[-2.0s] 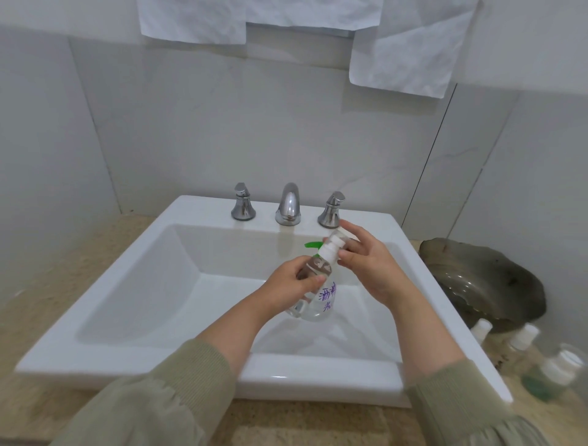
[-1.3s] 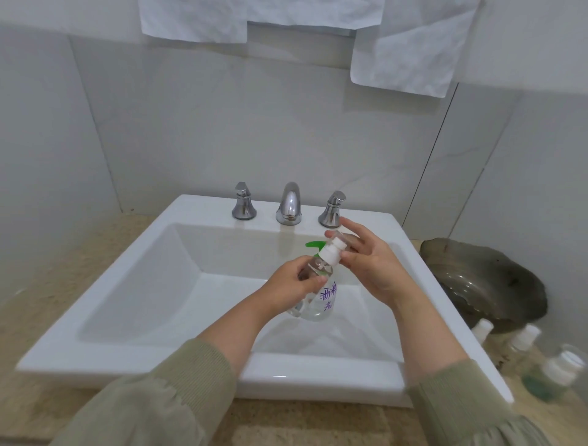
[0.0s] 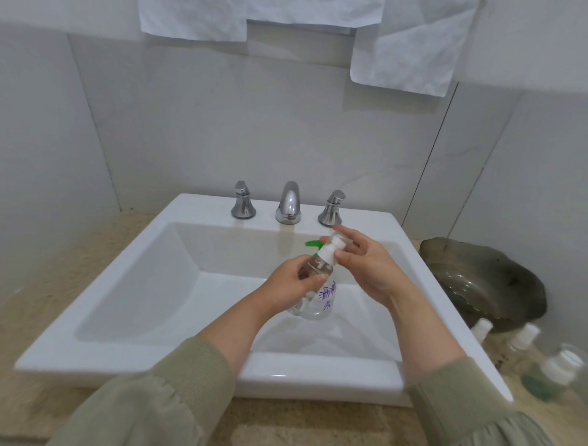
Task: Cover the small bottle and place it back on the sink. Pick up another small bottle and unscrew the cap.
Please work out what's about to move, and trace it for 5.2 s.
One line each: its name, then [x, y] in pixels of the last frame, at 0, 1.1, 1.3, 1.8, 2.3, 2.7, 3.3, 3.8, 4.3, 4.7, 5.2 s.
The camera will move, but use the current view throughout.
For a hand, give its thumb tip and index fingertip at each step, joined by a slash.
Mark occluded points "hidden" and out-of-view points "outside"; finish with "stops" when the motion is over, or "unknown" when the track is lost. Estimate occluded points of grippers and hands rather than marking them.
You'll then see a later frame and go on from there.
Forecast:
small clear spray bottle: [318, 266] [324, 265] [323, 263] [323, 263] [341, 260] [397, 248] [422, 232] [394, 205] stops
small teal bottle: [545, 383] [545, 383] [545, 383] [545, 383] [545, 383] [545, 383] [545, 383] [545, 383] [545, 383] [545, 383] [558, 388]
left hand: [324, 275]/[328, 264] [322, 291]/[323, 286] [320, 289]/[320, 284] [316, 281]/[306, 270] [341, 295]/[327, 286] [400, 278]/[381, 267] [417, 258]/[403, 248] [384, 258]/[384, 246] [417, 258]/[418, 253] [501, 305]/[502, 302] [514, 332]/[513, 340]
right hand: [331, 255]/[330, 229] [334, 250]/[327, 245] [330, 250]/[324, 247] [331, 250]/[325, 249] [350, 237]/[344, 237] [406, 236]/[401, 230] [430, 209]/[434, 208] [390, 188]/[399, 185] [421, 198]/[427, 205] [533, 256]/[531, 265] [550, 383]/[556, 358]

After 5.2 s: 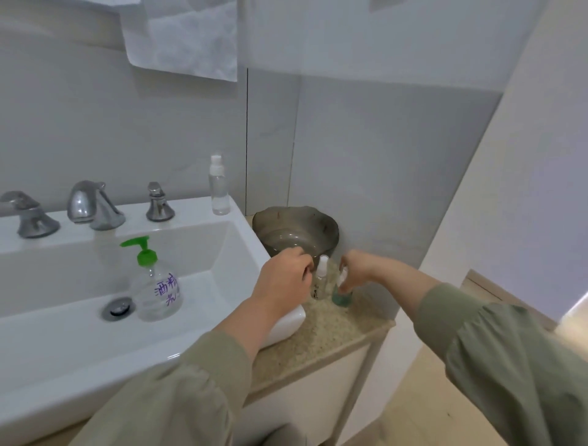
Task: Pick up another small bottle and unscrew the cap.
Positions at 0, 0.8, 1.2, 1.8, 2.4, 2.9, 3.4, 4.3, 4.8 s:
small teal bottle: [342, 294] [293, 271] [203, 271] [118, 271] [112, 278] [108, 266] [111, 269] [103, 268] [97, 259]
white spray cap: [344, 277] [297, 247] [222, 255] [142, 264] [141, 265] [136, 254] [143, 264] [171, 227] [183, 208]
left hand: [305, 266]/[307, 272] [258, 271]/[265, 268] [198, 287]/[201, 264] [137, 282]/[128, 262] [129, 272]/[129, 281] [127, 266]/[128, 266] [124, 263]/[126, 267] [112, 257]/[115, 266] [106, 258]/[101, 257]
right hand: [339, 293]/[346, 274] [298, 257]/[303, 244] [209, 256]/[221, 249] [132, 256]/[143, 268] [132, 259]/[140, 267] [137, 250]/[135, 252] [140, 263]/[136, 261] [164, 234]/[173, 220] [175, 210]/[187, 203]

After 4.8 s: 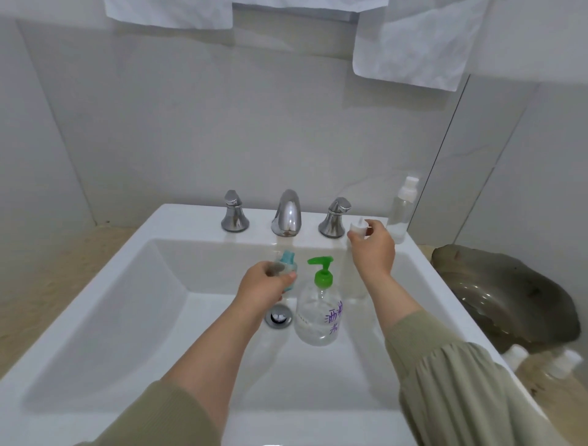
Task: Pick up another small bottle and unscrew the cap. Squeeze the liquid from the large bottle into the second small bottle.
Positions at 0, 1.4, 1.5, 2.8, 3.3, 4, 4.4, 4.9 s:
small teal bottle: [285, 270] [297, 275] [295, 276] [295, 276] [300, 276] [297, 273] [309, 275] [318, 270]
large clear bottle with green pump: [319, 310] [319, 310] [319, 310] [313, 312] [315, 314] [315, 314] [338, 316] [338, 315]
left hand: [292, 271]/[283, 266] [306, 283]/[296, 263] [302, 282]/[292, 263] [301, 280]/[294, 262] [309, 281]/[302, 269] [306, 279]/[297, 261] [319, 281]/[309, 262] [326, 276]/[319, 253]
right hand: [352, 230]/[363, 224] [314, 250]/[311, 271] [315, 248]/[313, 272] [305, 256]/[313, 282] [319, 256]/[308, 283] [315, 290]/[313, 281] [337, 292]/[335, 281] [345, 255]/[341, 282]

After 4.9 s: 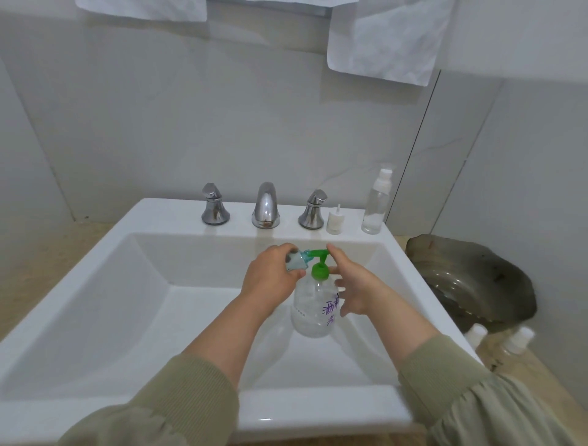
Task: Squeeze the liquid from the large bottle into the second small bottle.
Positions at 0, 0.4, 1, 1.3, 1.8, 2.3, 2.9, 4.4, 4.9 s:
left hand: [303, 266]/[297, 244] [301, 266]/[295, 243] [302, 271]/[298, 251] [302, 263]/[297, 248] [306, 270]/[295, 245] [305, 276]/[296, 256] [306, 272]/[296, 253] stops
right hand: [322, 246]/[320, 272] [311, 245]/[318, 270] [311, 253]/[320, 275] [312, 244]/[314, 271] [311, 243]/[310, 272] [311, 253]/[316, 279] [312, 249]/[314, 275] [313, 246]/[311, 270] [312, 248]/[308, 271]

